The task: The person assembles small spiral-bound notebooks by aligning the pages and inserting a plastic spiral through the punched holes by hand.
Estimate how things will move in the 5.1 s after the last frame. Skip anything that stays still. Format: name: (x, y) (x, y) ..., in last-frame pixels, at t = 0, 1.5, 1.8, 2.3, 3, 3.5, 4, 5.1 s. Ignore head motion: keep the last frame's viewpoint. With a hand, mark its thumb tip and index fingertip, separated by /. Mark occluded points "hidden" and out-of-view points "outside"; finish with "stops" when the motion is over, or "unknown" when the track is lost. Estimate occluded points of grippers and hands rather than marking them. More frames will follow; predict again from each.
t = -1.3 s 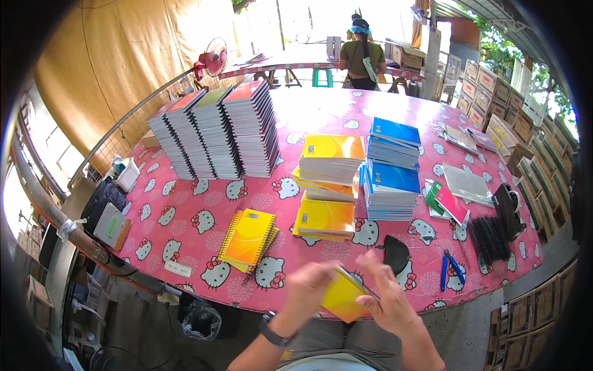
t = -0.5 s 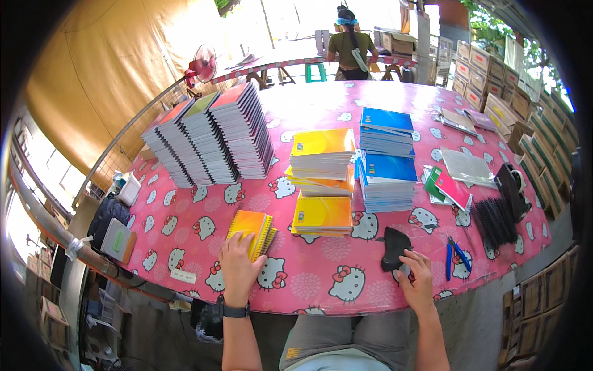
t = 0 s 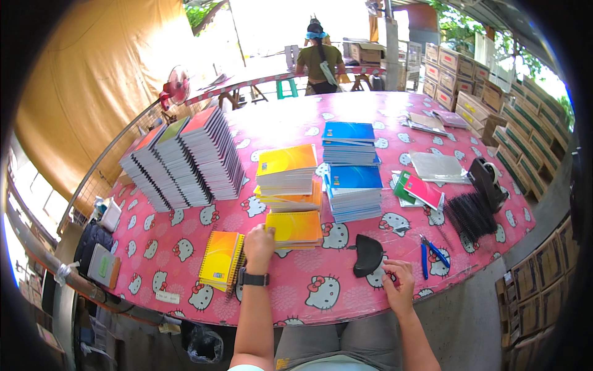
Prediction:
yellow punched notebook: (293, 226) (335, 290) (330, 290) (333, 291) (323, 291) (321, 291) (324, 291) (326, 286)
black plastic spiral: hidden hidden hidden (378, 289) (374, 297) (364, 296) (362, 296) (363, 289)
left hand: (272, 228)/(262, 226) (335, 292)/(343, 285) (334, 293)/(338, 283) (342, 296)/(342, 287) (350, 301)/(351, 292) (347, 300)/(348, 289) (344, 299)/(347, 288) (349, 291)/(352, 284)
right hand: (384, 278)/(384, 267) (434, 230)/(438, 226) (423, 238)/(424, 221) (371, 296)/(368, 287) (364, 269)/(365, 248) (367, 300)/(365, 291) (368, 300)/(367, 294) (372, 292)/(366, 284)

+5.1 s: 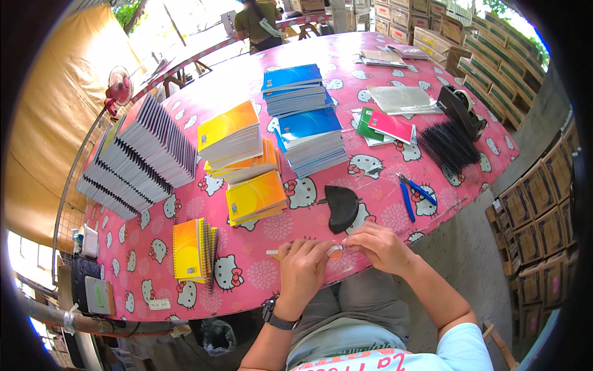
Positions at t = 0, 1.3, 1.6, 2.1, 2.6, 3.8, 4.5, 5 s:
yellow punched notebook: (304, 251) (309, 254) (310, 256) (308, 262) (304, 250) (311, 261) (314, 283) (303, 271)
black rubber pad: (341, 207) (357, 230) (360, 256) (335, 265) (324, 248) (332, 206) stops
black plastic spiral: (345, 248) (345, 260) (340, 261) (335, 259) (330, 256) (325, 255) (320, 267) (314, 259)
left hand: (329, 252)/(331, 243) (335, 263)/(326, 251) (330, 266)/(324, 253) (322, 266)/(301, 231) (294, 254)/(286, 237) (311, 265)/(304, 256) (309, 278)/(304, 271) (293, 266)/(278, 253)
right hand: (356, 249)/(346, 242) (369, 245)/(357, 232) (362, 258)/(353, 245) (344, 261)/(340, 246) (338, 247)/(330, 236) (308, 271)/(308, 255) (305, 283)/(312, 268) (303, 269)/(302, 259)

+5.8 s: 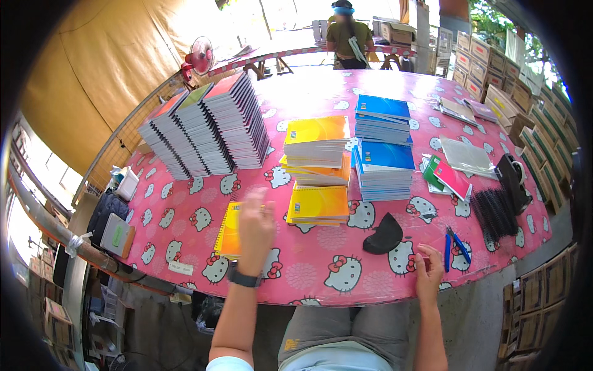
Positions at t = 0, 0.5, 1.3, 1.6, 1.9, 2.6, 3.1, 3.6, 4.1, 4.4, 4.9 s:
yellow punched notebook: (233, 228) (245, 224) (284, 250) (205, 246) (223, 234) (233, 230) stops
yellow punched notebook: (319, 203) (319, 203) (319, 203) (319, 203) (319, 203) (319, 203) (319, 203) (331, 235) (350, 274) (348, 270) (346, 271)
black plastic spiral: (280, 236) (259, 216) (298, 239) (202, 237) (218, 235) (247, 232) stops
left hand: (268, 202)/(257, 187) (293, 205)/(281, 190) (265, 227)/(264, 209) (191, 204)/(199, 200) (264, 226)/(268, 210) (256, 236)/(221, 194) (285, 222)/(271, 184) (320, 255)/(329, 244) (351, 277)/(366, 266) (353, 279)/(370, 270) (360, 280)/(370, 274)
right hand: (417, 256)/(418, 248) (411, 259)/(411, 252) (411, 259)/(411, 256) (411, 260)/(410, 256) (410, 260)/(408, 256) (410, 260)/(409, 257) (409, 261)/(408, 258) (393, 264)/(391, 257) (381, 273)/(382, 261) (473, 213)/(477, 209) (479, 203)/(483, 193)

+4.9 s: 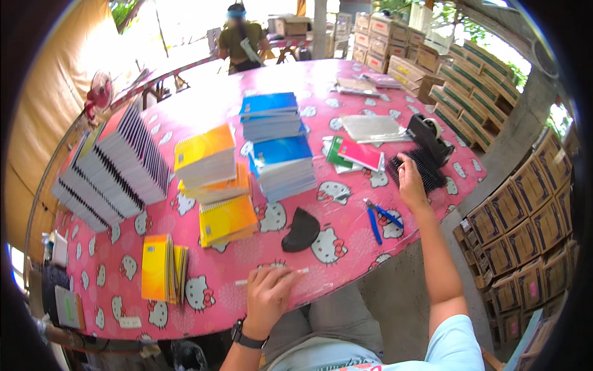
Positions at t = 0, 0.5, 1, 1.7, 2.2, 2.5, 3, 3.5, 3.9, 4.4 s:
black rubber pad: (302, 231) (302, 231) (302, 231) (299, 235) (321, 276) (321, 266) (327, 235) (319, 253) (305, 276) (303, 271)
black plastic spiral: (398, 167) (311, 262) (322, 272) (313, 278) (307, 282) (332, 285) (325, 276) (318, 288) (302, 290) (299, 285)
left hand: (292, 281)/(300, 273) (295, 276)/(297, 268) (302, 281)/(302, 268) (305, 284)/(301, 273) (297, 288)/(294, 278) (295, 286)/(289, 274) (296, 283)/(293, 274) (296, 281)/(289, 273) (284, 285)/(277, 276) (287, 281)/(280, 266)
right hand: (397, 171)/(398, 160) (330, 266)/(322, 256) (325, 273)/(313, 259) (300, 254)/(296, 231) (339, 279)/(315, 274) (329, 281)/(312, 268) (320, 259)/(319, 236) (330, 255)/(313, 250) (317, 280)/(303, 270) (318, 270)/(304, 263)

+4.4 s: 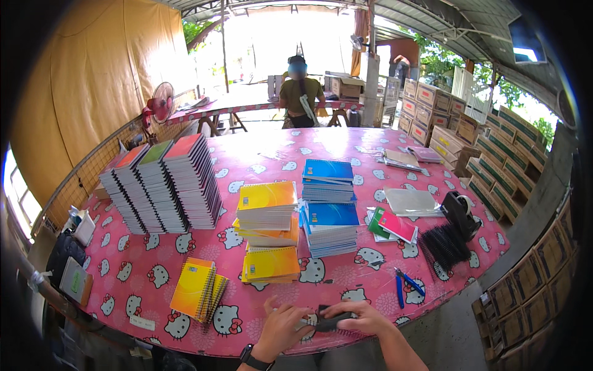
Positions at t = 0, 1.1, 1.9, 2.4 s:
yellow punched notebook: (296, 320) (306, 317) (313, 324) (314, 327)
black rubber pad: (333, 320) (321, 307) (341, 284) (341, 284)
black plastic spiral: (324, 332) (330, 322) stops
left hand: (313, 328)/(311, 313) (284, 311)/(285, 299) (307, 319)/(305, 308) (311, 326)/(310, 318)
right hand: (346, 321)/(333, 314) (325, 315)/(316, 305) (314, 330)/(314, 307) (312, 330)/(319, 315)

